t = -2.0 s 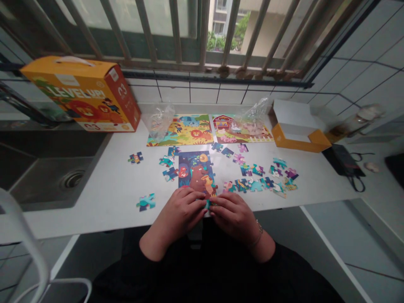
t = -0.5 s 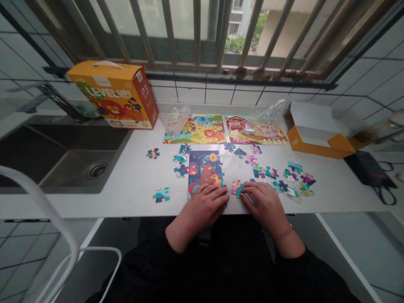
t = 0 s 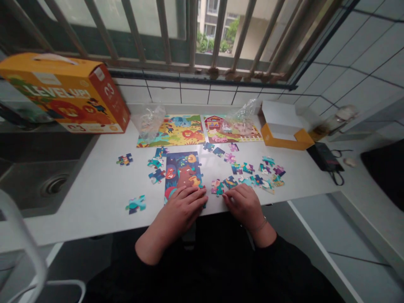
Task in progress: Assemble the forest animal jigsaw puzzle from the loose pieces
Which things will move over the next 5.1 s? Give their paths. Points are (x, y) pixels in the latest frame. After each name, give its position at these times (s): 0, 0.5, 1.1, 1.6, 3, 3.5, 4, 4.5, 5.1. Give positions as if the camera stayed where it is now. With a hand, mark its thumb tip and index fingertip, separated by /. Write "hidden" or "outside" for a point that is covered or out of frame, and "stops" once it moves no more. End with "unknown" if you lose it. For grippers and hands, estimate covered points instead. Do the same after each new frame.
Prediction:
white and teal puzzle piece: (268, 185) (271, 184) (274, 182) (269, 184) (182, 187) stops
purple flower puzzle piece: (265, 168) (265, 168) (265, 168) (265, 168) (265, 168) (268, 168) (232, 180) (205, 188) (210, 194)
left hand: (199, 208)/(209, 200) (200, 207)/(207, 202) (200, 207)/(206, 201) (200, 207)/(206, 202) (183, 192)/(182, 183) stops
right hand: (224, 195)/(226, 199) (255, 185)/(255, 191) (273, 185)/(276, 176) (271, 189)/(271, 179) (265, 174)/(266, 168) (266, 173)/(265, 162) (234, 188)/(233, 179) (207, 193)/(200, 187) (231, 186)/(223, 181)

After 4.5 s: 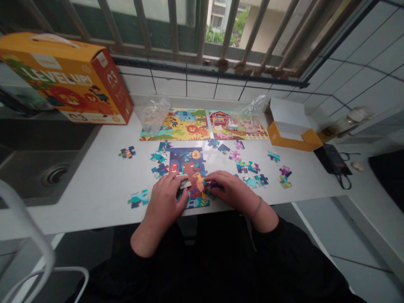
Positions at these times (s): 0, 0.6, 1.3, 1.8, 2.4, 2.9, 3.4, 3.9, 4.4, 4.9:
purple flower puzzle piece: (210, 185) (214, 191) (221, 193) stops
dark blue puzzle piece: (160, 171) (160, 171) (160, 171) (160, 171) (160, 171) (160, 171) (157, 171) (154, 172) (156, 174) (165, 179)
left hand: (186, 188)/(188, 180) (186, 189)/(188, 179) (186, 189)/(188, 179) (190, 189)/(190, 181) (190, 188)/(190, 181) (189, 190)/(191, 183) (172, 181)/(173, 172) (158, 177)/(151, 165) (154, 174)/(149, 173) (165, 183)/(156, 183)
right hand: (212, 190)/(205, 184) (236, 184)/(227, 179) (222, 199)/(217, 190) (229, 201)/(220, 198) (265, 184)/(262, 183) (247, 188)/(244, 189) (246, 189)/(244, 191) (246, 189)/(245, 190) (226, 204)/(221, 203) (223, 203)/(220, 202)

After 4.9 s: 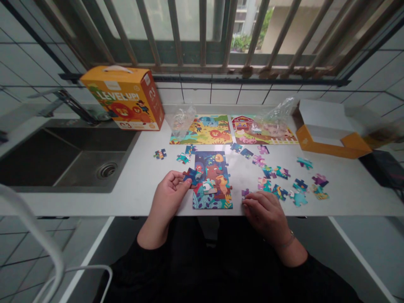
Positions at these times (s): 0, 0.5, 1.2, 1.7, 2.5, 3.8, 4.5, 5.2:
dark blue puzzle piece: (193, 178) (201, 181) (195, 177) hidden hidden (181, 175) stops
teal leafy puzzle piece: (183, 158) (183, 158) (183, 158) (185, 157) (200, 166) (232, 182) (232, 184) (236, 185)
left hand: (193, 180)/(184, 181) (202, 184)/(193, 191) (191, 180)/(191, 174) (185, 162)/(186, 154) (199, 169)/(202, 169) (229, 198)/(229, 190) (229, 198)/(232, 189) (229, 196)/(232, 189)
right hand: (247, 205)/(243, 204) (247, 204)/(244, 203) (246, 205)/(243, 204) (246, 205)/(244, 204) (248, 204)/(243, 202) (234, 185)/(236, 186) (237, 189)/(236, 186) (253, 205)/(253, 192)

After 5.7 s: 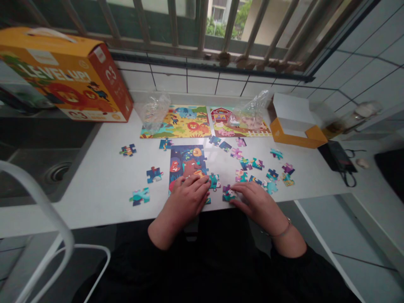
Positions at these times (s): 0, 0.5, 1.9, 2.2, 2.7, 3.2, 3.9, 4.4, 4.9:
purple flower puzzle piece: (229, 194) (219, 199) (224, 195) (230, 188) (234, 191) (234, 191) (234, 191) (234, 191) hidden
light turquoise puzzle piece: (271, 188) (271, 188) (271, 188) (271, 188) (271, 188) (271, 188) (271, 186) (244, 184) (221, 180)
left hand: (207, 193)/(212, 184) (207, 193)/(212, 186) (205, 194)/(212, 186) (205, 193)/(211, 185) (208, 195)/(211, 185) (208, 200)/(212, 191) (202, 199)/(204, 193) (202, 200)/(205, 189) (208, 199)/(206, 190)
right hand: (233, 201)/(230, 190) (225, 207)/(222, 199) (231, 201)/(225, 198) (236, 195)/(231, 192) (244, 196)/(239, 193) (282, 178)/(282, 176) (268, 191)/(273, 185) (243, 192)/(239, 181) (225, 189)/(216, 185)

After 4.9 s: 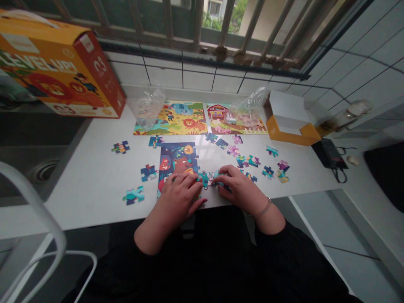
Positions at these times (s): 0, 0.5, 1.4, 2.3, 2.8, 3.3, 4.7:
purple flower puzzle piece: hidden hidden (229, 190) (218, 193) (218, 192) hidden (218, 187)
left hand: (204, 197)/(203, 188) (209, 196)/(212, 181) (211, 196)/(213, 180) (212, 197)/(212, 181) (212, 202)/(217, 189) stops
right hand: (222, 187)/(213, 183) (222, 185)/(212, 183) (235, 198)/(232, 189) (227, 199)/(220, 194) (224, 199)/(219, 193) (218, 203)/(211, 193) (221, 198)/(216, 195)

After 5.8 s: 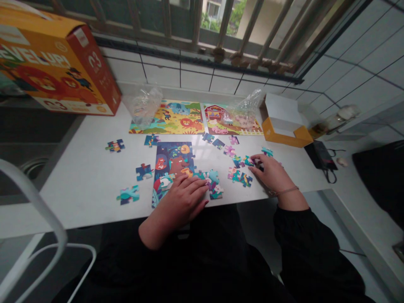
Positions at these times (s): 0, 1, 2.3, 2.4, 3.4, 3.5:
purple and teal puzzle piece: (254, 162) (208, 186) (217, 192) stops
left hand: (206, 199)/(209, 189) (191, 204)/(197, 197) (187, 202)/(195, 192) (174, 192)/(180, 180) (142, 179)/(136, 171) (139, 179)/(133, 170)
right hand: (250, 167)/(250, 160) (208, 199)/(202, 197) (218, 196)/(215, 197) (228, 191)/(226, 193) (231, 182)/(231, 184) (231, 182)/(231, 185)

